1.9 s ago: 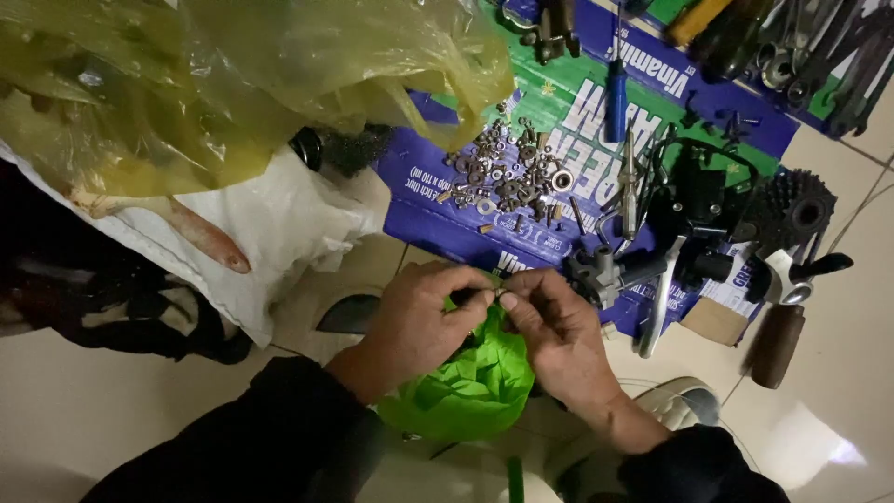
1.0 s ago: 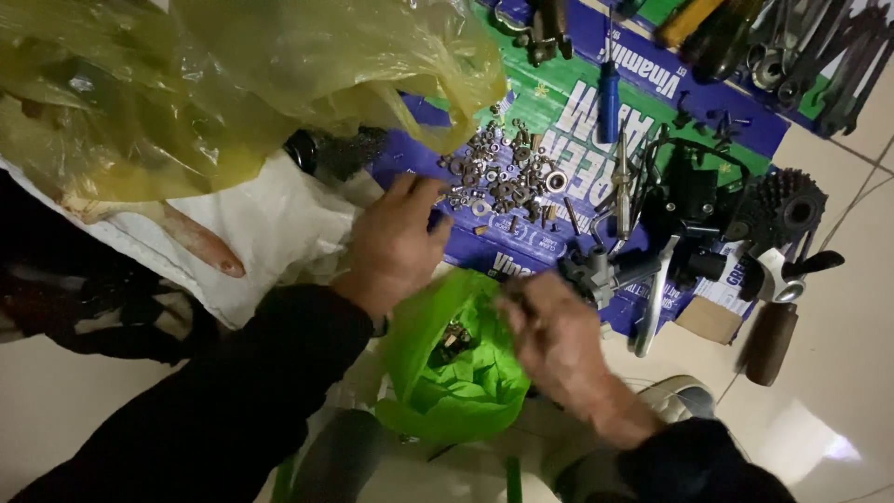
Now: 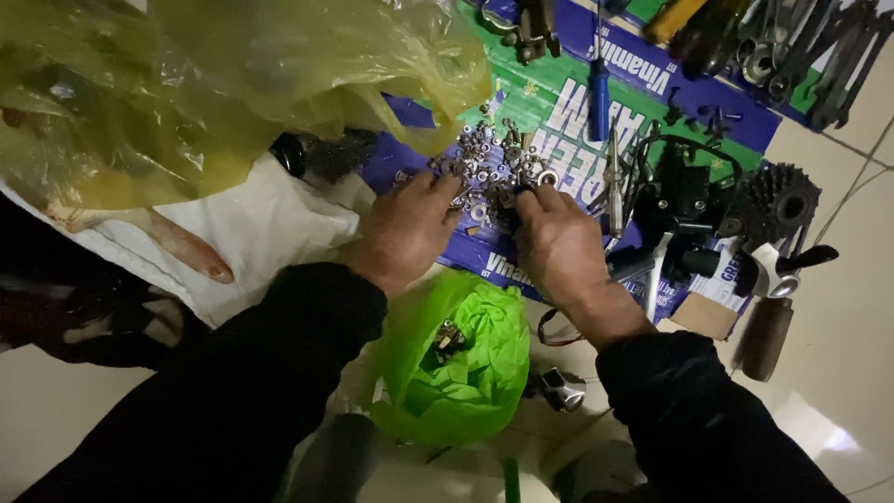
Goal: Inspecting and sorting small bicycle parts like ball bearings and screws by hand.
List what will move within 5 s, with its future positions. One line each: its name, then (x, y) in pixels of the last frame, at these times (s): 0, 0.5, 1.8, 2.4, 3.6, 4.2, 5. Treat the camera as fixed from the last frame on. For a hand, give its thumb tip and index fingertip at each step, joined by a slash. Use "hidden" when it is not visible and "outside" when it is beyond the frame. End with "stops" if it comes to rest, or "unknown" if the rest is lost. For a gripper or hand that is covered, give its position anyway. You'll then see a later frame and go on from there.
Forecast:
yellow plastic bag: (228, 84) (228, 84) (228, 84) (184, 51) (185, 73) stops
left hand: (456, 214)/(452, 199) (453, 217)/(453, 198) (415, 197)/(410, 195) (380, 80)/(375, 80) (434, 315)/(419, 317) (425, 334)/(401, 336) (437, 335)/(415, 341)
right hand: (526, 227)/(524, 214) (505, 282)/(501, 271) (449, 205)/(428, 175) (466, 201)/(455, 184) (460, 342)/(470, 321) (505, 291)/(503, 280) (516, 220)/(515, 184)

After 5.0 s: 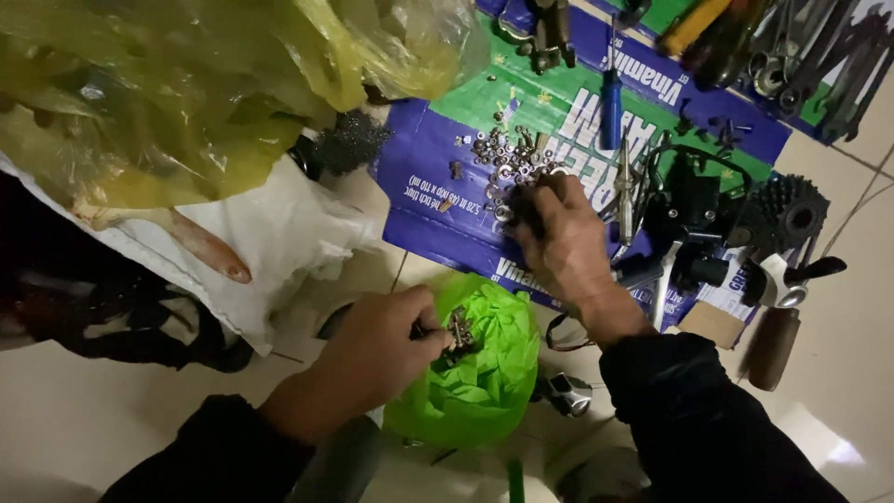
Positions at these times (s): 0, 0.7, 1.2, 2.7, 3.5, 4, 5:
right hand: (525, 226)/(526, 190) (527, 295)/(511, 288) (542, 237)/(540, 220) (524, 243)/(520, 247) (531, 222)/(571, 165) (545, 210)/(561, 174) (522, 289)/(515, 271)

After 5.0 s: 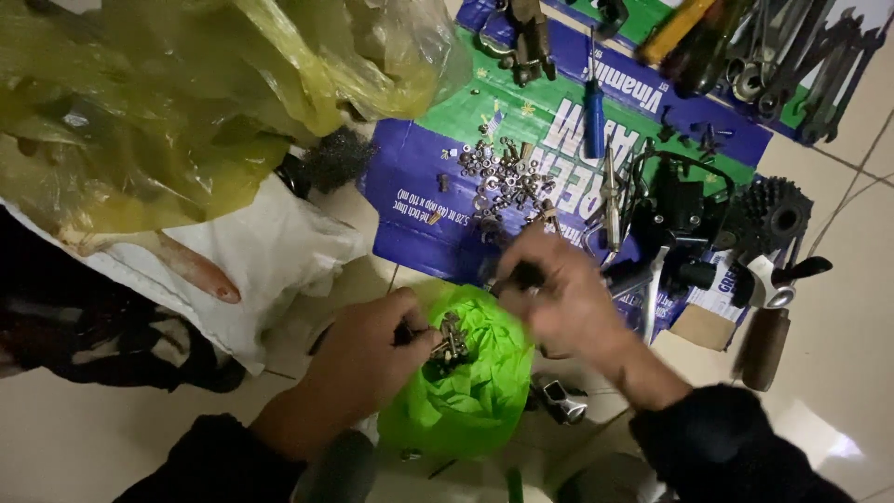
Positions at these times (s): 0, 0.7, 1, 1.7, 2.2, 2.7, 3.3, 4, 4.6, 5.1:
right hand: (511, 299)/(503, 281) (526, 259)/(539, 263) (540, 247)/(537, 242) (550, 208)/(545, 197) (565, 212)/(563, 214) (558, 214)/(557, 216) (574, 196)/(572, 195) (519, 303)/(500, 300) (521, 276)/(514, 275) (497, 232)/(514, 200)

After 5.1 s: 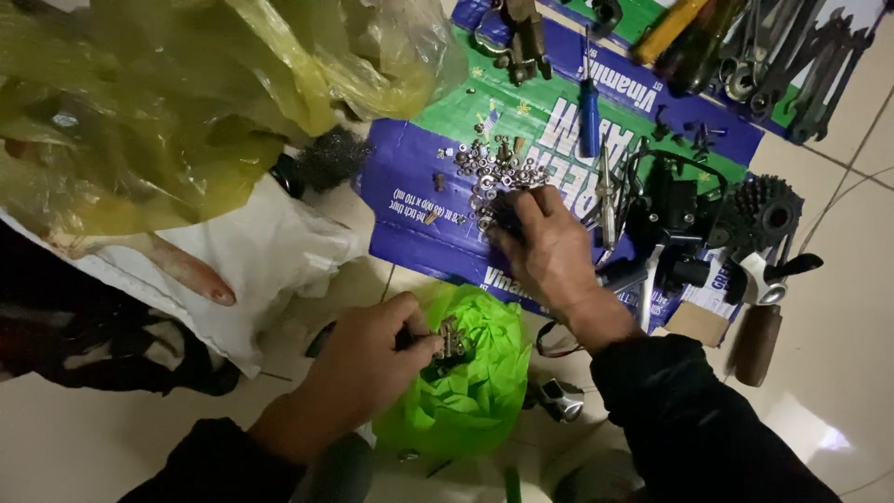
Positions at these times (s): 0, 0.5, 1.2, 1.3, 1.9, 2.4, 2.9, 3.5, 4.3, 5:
left hand: (438, 346)/(407, 350) (437, 343)/(410, 348) (434, 339)/(406, 346) (432, 340)/(407, 340) (437, 340)/(407, 347) (442, 331)/(424, 335) (425, 241)/(420, 217) (431, 217)/(421, 229) (455, 369)/(459, 365) (457, 375)/(464, 376)
right hand: (493, 231)/(510, 200) (508, 234)/(512, 219) (531, 264)/(518, 248) (501, 318)/(486, 308) (499, 234)/(510, 217) (492, 215)/(502, 215) (524, 324)/(512, 278) (513, 317)/(497, 320) (500, 257)/(522, 218) (521, 239)/(519, 222)

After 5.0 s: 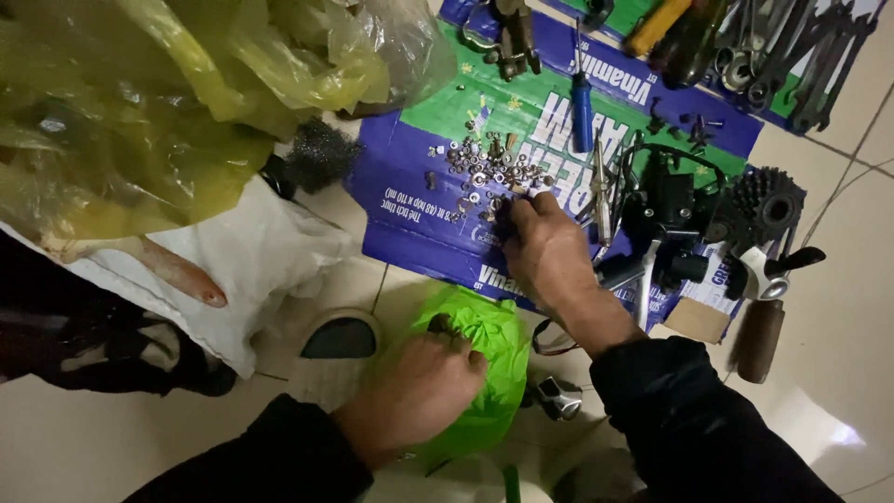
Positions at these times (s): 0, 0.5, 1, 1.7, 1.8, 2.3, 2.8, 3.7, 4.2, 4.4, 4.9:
handful of small nuts and washers: (492, 165) (492, 165) (492, 165) (492, 165) (492, 165) (467, 153) (460, 162) (463, 167) (485, 166) stops
left hand: (452, 374)/(459, 375) (463, 375)/(466, 374) (449, 202)/(429, 154) (438, 170)/(440, 161) (437, 169)/(440, 162) (453, 170)/(454, 149) (452, 169)/(454, 148) (453, 154)/(458, 151) (477, 176)/(485, 178) (483, 185)/(491, 187) (504, 212)/(507, 209)
right hand: (515, 235)/(513, 218) (520, 244)/(520, 220) (519, 241)/(518, 219) (455, 369)/(451, 358) (486, 293)/(490, 288) (481, 153)/(482, 145) (472, 155)/(467, 144) (476, 169)/(475, 156) (484, 191)/(486, 177) (495, 199)/(497, 185) (520, 225)/(526, 219)

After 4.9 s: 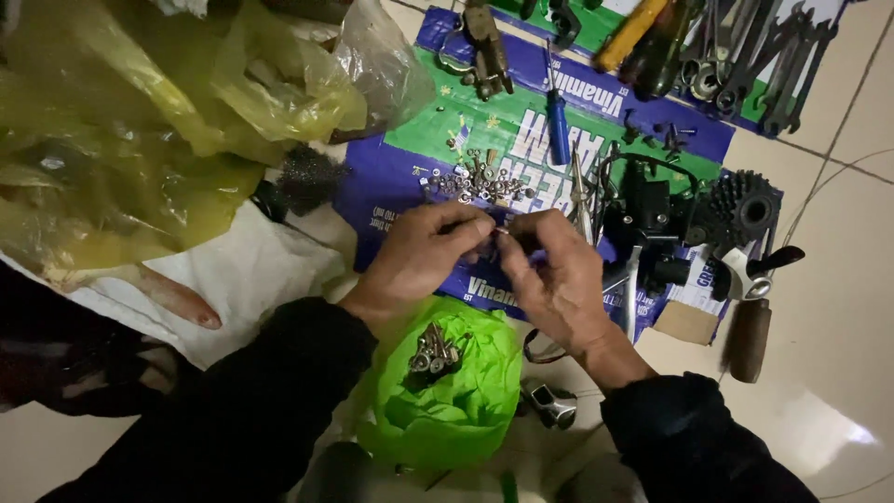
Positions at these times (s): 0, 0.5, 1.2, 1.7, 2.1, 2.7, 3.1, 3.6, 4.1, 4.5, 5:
handful of small nuts and washers: (474, 183) (474, 183) (460, 186) (462, 190) (468, 192) (477, 202) (495, 237) (456, 365) (434, 350) stops
left hand: (486, 226)/(490, 223) (421, 228)/(410, 177) (455, 202)/(453, 165) (459, 199)/(456, 176) (462, 194)/(463, 174) (475, 199)/(475, 180) (494, 231)/(490, 218) (450, 363)/(442, 368) (442, 266)/(436, 248) (448, 240)/(445, 234) (459, 242)/(453, 232)
right hand: (502, 238)/(507, 232) (539, 211)/(545, 207) (468, 227)/(484, 167) (468, 223)/(471, 169) (475, 220)/(468, 186) (475, 212)/(471, 188) (488, 250)/(486, 220) (457, 378)/(450, 387) (516, 266)/(522, 270) (501, 257)/(505, 246) (472, 251)/(488, 232)

